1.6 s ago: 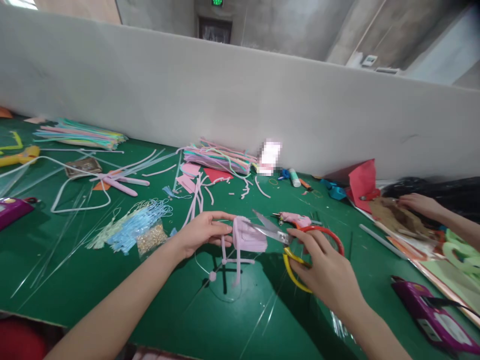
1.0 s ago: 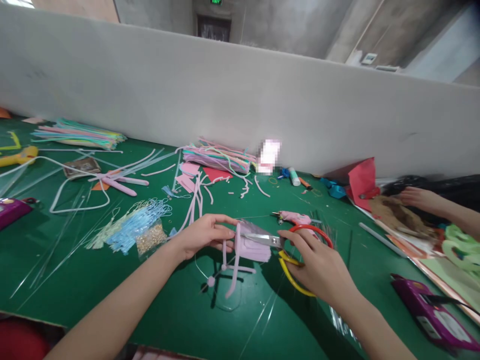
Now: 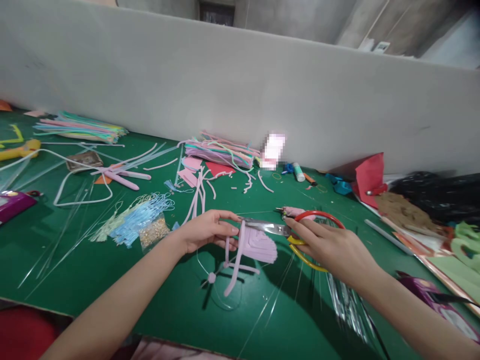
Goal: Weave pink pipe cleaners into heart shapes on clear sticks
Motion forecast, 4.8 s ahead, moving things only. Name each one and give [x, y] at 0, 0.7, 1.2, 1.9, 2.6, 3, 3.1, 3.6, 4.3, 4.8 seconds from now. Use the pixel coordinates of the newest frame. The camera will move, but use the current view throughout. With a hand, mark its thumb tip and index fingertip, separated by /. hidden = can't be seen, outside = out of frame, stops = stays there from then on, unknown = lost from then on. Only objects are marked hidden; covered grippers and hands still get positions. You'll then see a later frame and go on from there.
scissors with red and yellow handles: [293, 233] [290, 233] [289, 241] [285, 232] [280, 228] [276, 228] [276, 228] [281, 226] [278, 255] [286, 265]
left hand: [241, 233]/[243, 224] [240, 233]/[243, 223] [240, 238]/[245, 229] [240, 229]/[239, 222] [242, 231]/[242, 223] [245, 232]/[243, 226] [244, 232]/[243, 226] [245, 238]/[245, 231] [243, 230]/[238, 232] [242, 221]/[237, 229]
right hand: [298, 233]/[289, 222] [295, 232]/[291, 227] [291, 239]/[294, 237] [277, 255]/[290, 226] [279, 223]/[283, 219] [278, 220]/[279, 220] [277, 221]/[278, 221] [274, 227]/[284, 224] [273, 240]/[272, 233] [252, 228]/[254, 239]

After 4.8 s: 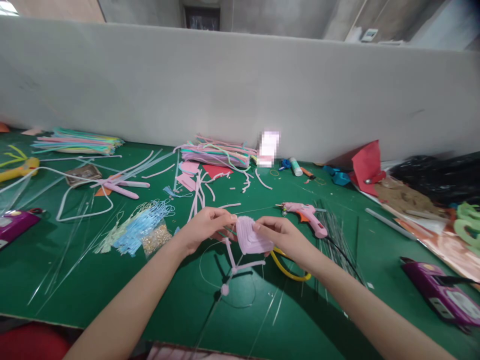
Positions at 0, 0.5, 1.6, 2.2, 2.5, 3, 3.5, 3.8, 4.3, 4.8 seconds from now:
pink pipe cleaner heart on clear stick: [250, 239] [248, 240] [245, 236] [241, 243] [241, 240] [242, 214] [247, 218] [247, 218] [248, 215] [252, 213]
left hand: [240, 221]/[237, 229] [239, 226]/[234, 231] [238, 216]/[227, 226] [241, 223]/[225, 229] [241, 217]/[228, 227] [232, 200]/[234, 211] [249, 224]/[246, 221] [253, 233]/[250, 231] [249, 224]/[248, 224] [249, 223]/[247, 222]
right hand: [251, 226]/[254, 237] [246, 227]/[249, 236] [262, 219]/[268, 236] [252, 227]/[262, 240] [256, 220]/[262, 236] [253, 223]/[252, 226] [252, 226]/[250, 233] [252, 226]/[250, 232] [250, 226]/[249, 231] [252, 223]/[251, 232]

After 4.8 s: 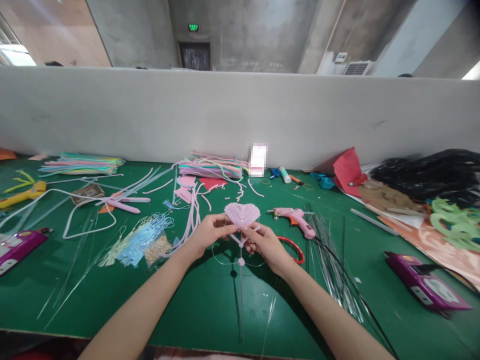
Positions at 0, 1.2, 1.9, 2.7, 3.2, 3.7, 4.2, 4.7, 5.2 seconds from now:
pink pipe cleaner heart on clear stick: [242, 218] [244, 223] [243, 223] [242, 226] [239, 229] [238, 231] [237, 231] [237, 229] [235, 234]
right hand: [242, 227]/[243, 235] [242, 229]/[241, 237] [240, 230]/[240, 238] [238, 231]/[239, 241] [235, 235]/[237, 244] [234, 237]/[235, 246] [235, 236]/[236, 245] [237, 232]/[237, 244] [242, 226]/[242, 242]

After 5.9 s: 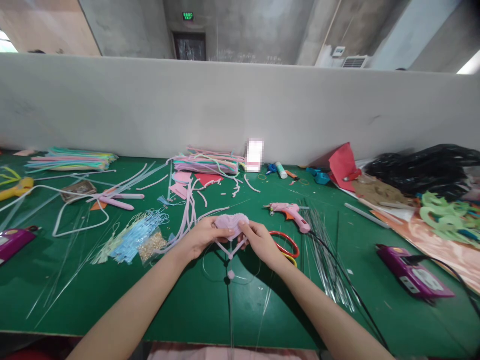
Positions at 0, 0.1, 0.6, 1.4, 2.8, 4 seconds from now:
pink pipe cleaner heart on clear stick: [232, 227] [232, 226] [233, 224] [234, 220] [243, 218] [239, 222]
left hand: [239, 233]/[236, 227] [239, 232]/[236, 227] [238, 228]/[234, 230] [238, 225]/[234, 227] [238, 223]/[238, 220] [241, 229]/[240, 228]
right hand: [239, 220]/[239, 236] [239, 220]/[239, 234] [242, 218]/[239, 233] [237, 223]/[237, 231] [244, 221]/[240, 221] [239, 231]/[237, 232]

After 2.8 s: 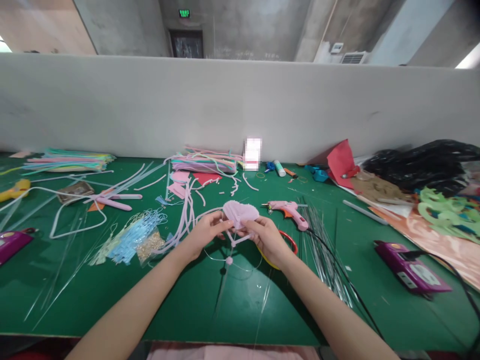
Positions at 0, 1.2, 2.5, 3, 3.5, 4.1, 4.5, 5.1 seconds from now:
right hand: [241, 220]/[237, 219] [236, 229]/[234, 230] [236, 228]/[233, 230] [237, 230]/[234, 231] stops

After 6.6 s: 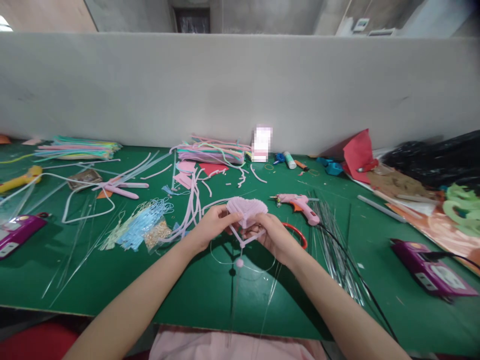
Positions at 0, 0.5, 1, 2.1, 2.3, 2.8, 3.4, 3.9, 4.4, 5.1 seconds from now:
pink pipe cleaner heart on clear stick: [246, 213] [243, 216] [243, 217] [238, 217] [237, 216] [229, 233] [230, 238] stops
short pink pipe cleaner piece: [217, 202] [217, 202] [217, 202] [217, 202] [217, 202] [217, 202] [220, 203] [223, 184] [240, 227] [231, 259]
left hand: [245, 215]/[242, 217] [245, 213]/[242, 216] [245, 215]/[244, 215] [241, 217]/[238, 212] [232, 204]/[233, 208] [203, 200]/[199, 199] [212, 207]/[212, 207] [214, 193]/[216, 196] [238, 225]/[237, 229] [225, 249]/[225, 247]
right hand: [247, 219]/[249, 225] [242, 224]/[239, 224] [241, 223]/[241, 225] [236, 228]/[235, 225] [237, 232]/[239, 228] [244, 229]/[256, 242] [246, 228]/[255, 241] [249, 215]/[254, 206] [241, 229]/[239, 227] [243, 256]/[242, 260]

